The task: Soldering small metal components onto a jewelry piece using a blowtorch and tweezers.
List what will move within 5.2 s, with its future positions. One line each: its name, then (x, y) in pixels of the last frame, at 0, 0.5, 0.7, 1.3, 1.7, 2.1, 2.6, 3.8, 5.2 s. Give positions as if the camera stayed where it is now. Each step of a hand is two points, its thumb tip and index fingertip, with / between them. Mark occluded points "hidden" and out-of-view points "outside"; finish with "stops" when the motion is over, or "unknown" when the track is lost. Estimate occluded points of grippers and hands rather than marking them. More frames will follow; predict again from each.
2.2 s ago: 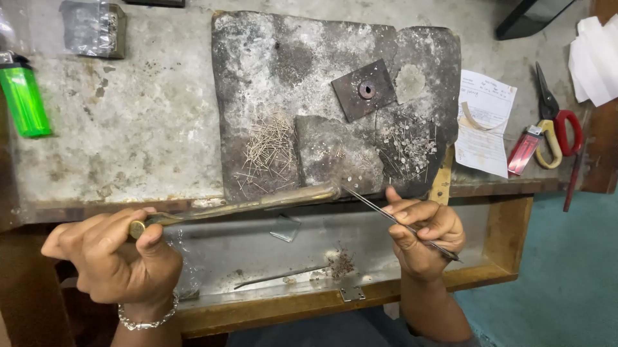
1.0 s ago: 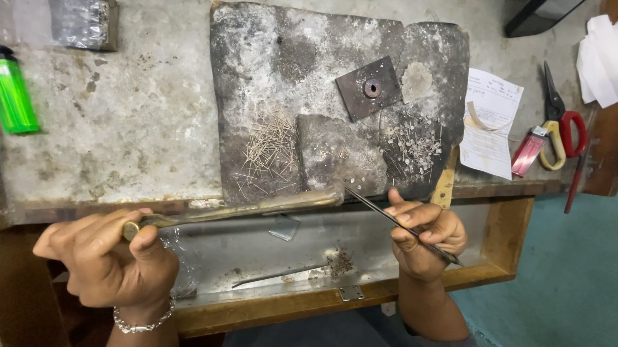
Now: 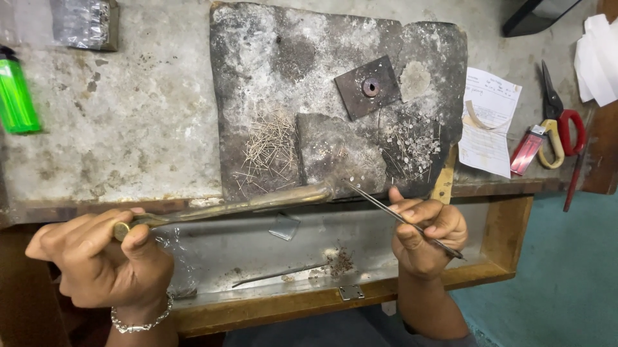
brass blowtorch: (228, 208) (225, 208) (225, 209) (222, 207) (216, 204) (220, 196) (219, 192) (238, 226) (213, 207)
steel tweezers: (405, 220) (407, 218) (407, 220) (472, 236) outside (570, 157) (554, 208) (394, 269) (553, 242)
red lighter: (526, 149) (526, 149) (526, 149) (526, 149) (526, 149) (530, 140) (552, 187) (365, 234) (529, 165)
left hand: (129, 228)/(127, 220) (128, 230)/(120, 222) (129, 233)/(118, 222) (125, 233)/(117, 228) (124, 228)/(109, 224) (124, 227)/(114, 224) (129, 222)/(115, 220) (142, 243)/(126, 245) (104, 237)/(113, 235)
right hand: (404, 232)/(424, 234) (410, 222)/(432, 229) (407, 225)/(430, 230) (480, 240)/(506, 243) (616, 213)/outside (526, 136)/(548, 142) (556, 180)/(587, 158) (355, 239)/(367, 238) (603, 260)/(579, 252)

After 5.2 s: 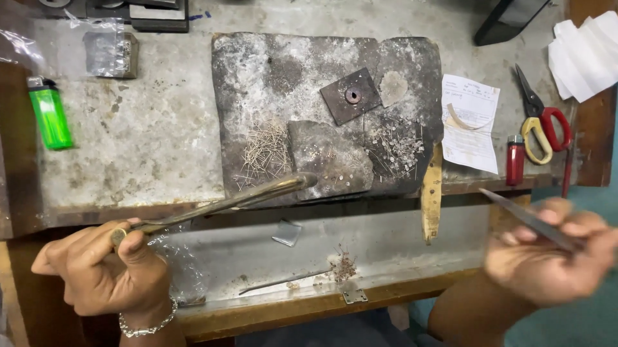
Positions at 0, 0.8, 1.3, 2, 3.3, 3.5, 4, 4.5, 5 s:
brass blowtorch: (218, 206) (228, 207) (226, 210) (237, 207) (243, 208) (237, 208) (242, 209) stops
steel tweezers: (541, 227) (421, 187) (424, 152) (414, 214) (397, 216) stops
left hand: (123, 229)/(130, 232) (138, 229)/(138, 228) (128, 226)/(137, 229) (145, 229)/(145, 225) (155, 223)/(152, 224) (150, 224)/(143, 223) (153, 222)/(151, 222) (158, 221)/(159, 223) (157, 220)/(158, 221)
right hand: (591, 242)/(565, 234) (415, 183)/(430, 185) (407, 145)/(426, 148) (411, 219)/(428, 218) (399, 226)/(413, 224) stops

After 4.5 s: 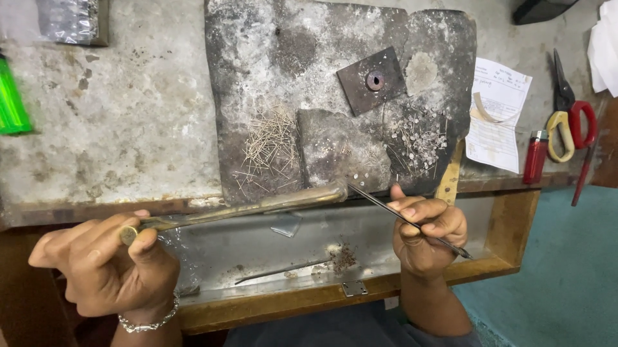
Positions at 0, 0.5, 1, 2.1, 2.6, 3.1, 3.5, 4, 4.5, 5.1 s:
brass blowtorch: (240, 210) (240, 209) (241, 209) (220, 210) (233, 211) (242, 207) (244, 207) (225, 208) stops
left hand: (140, 231)/(143, 226) (140, 229)/(142, 224) (140, 227)/(141, 225) (117, 237)/(113, 227) (132, 232)/(127, 228) (143, 226)/(141, 225) (145, 225)/(145, 225) (126, 233)/(118, 226) stops

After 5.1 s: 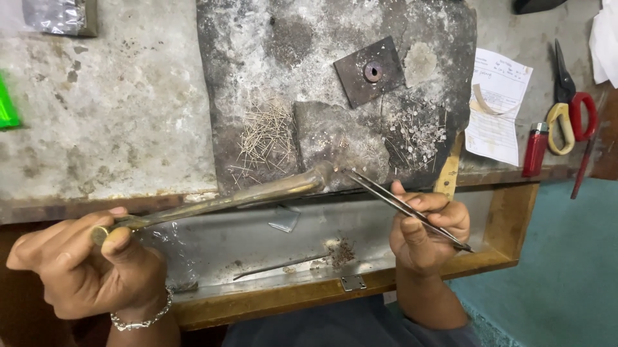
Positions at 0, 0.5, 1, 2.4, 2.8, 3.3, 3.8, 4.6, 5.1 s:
brass blowtorch: (217, 204) (216, 204) (214, 204) (223, 198) (230, 204) (246, 207) (243, 207) (245, 208) (238, 208)
steel tweezers: (408, 210) (407, 210) (409, 212) (406, 233) (412, 209) (413, 211) (414, 212) (410, 219) (408, 218)
left hand: (114, 232)/(108, 225) (118, 232)/(108, 225) (114, 232)/(105, 228) (127, 228)/(117, 222) (133, 229)/(125, 222) (148, 225)/(138, 223) (146, 229)/(134, 221) (147, 229)/(136, 221) (139, 229)/(129, 222)
right hand: (410, 223)/(431, 222) (400, 219)/(425, 223) (401, 219)/(425, 226) (396, 242)/(425, 249) (408, 219)/(431, 223) (412, 223)/(435, 227) (412, 223)/(434, 226) (405, 228)/(430, 232) (407, 230)/(430, 232)

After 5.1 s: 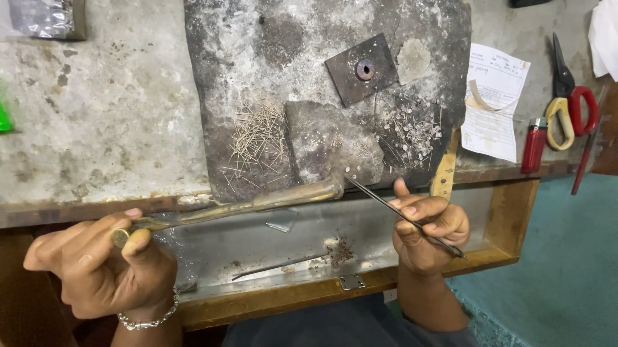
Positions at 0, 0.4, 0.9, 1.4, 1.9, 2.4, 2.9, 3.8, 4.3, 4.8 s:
brass blowtorch: (234, 209) (215, 210) (231, 210) (241, 208) (240, 208) (240, 207) (241, 208) (222, 206) (217, 207) (214, 207)
left hand: (133, 232)/(125, 225) (118, 242)/(109, 233) (133, 234)/(122, 224) (140, 229)/(135, 226) (140, 228)/(139, 224) (141, 228)/(139, 225) (143, 228)/(137, 224) (119, 231)/(113, 225) (119, 236)/(112, 227) (117, 235)/(108, 229)

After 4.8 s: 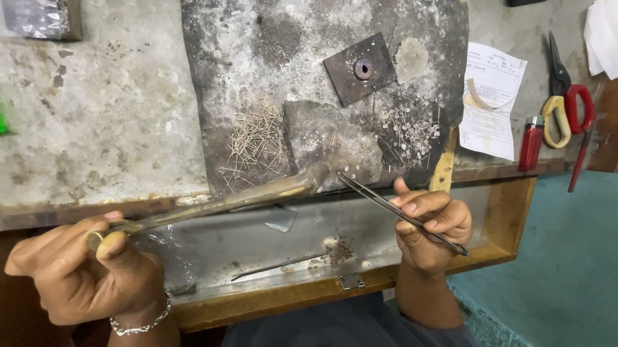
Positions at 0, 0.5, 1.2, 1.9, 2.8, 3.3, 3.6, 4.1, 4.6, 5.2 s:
steel tweezers: (404, 215) (415, 215) (404, 207) (431, 210) (422, 201) (421, 196) (411, 190) (404, 197) stops
left hand: (115, 236)/(105, 231) (113, 236)/(101, 231) (105, 237)/(97, 232) (102, 237)/(92, 236) (96, 231)/(91, 233) (104, 229)/(98, 229) (109, 226)/(103, 224) (119, 226)/(114, 221) (119, 232)/(111, 224) (119, 233)/(111, 223)
right hand: (403, 228)/(429, 228) (412, 225)/(437, 226) (396, 214)/(422, 223) (430, 216)/(455, 219) (423, 201)/(442, 211) (413, 197)/(435, 201) (411, 197)/(430, 195) (405, 205)/(425, 201) stops

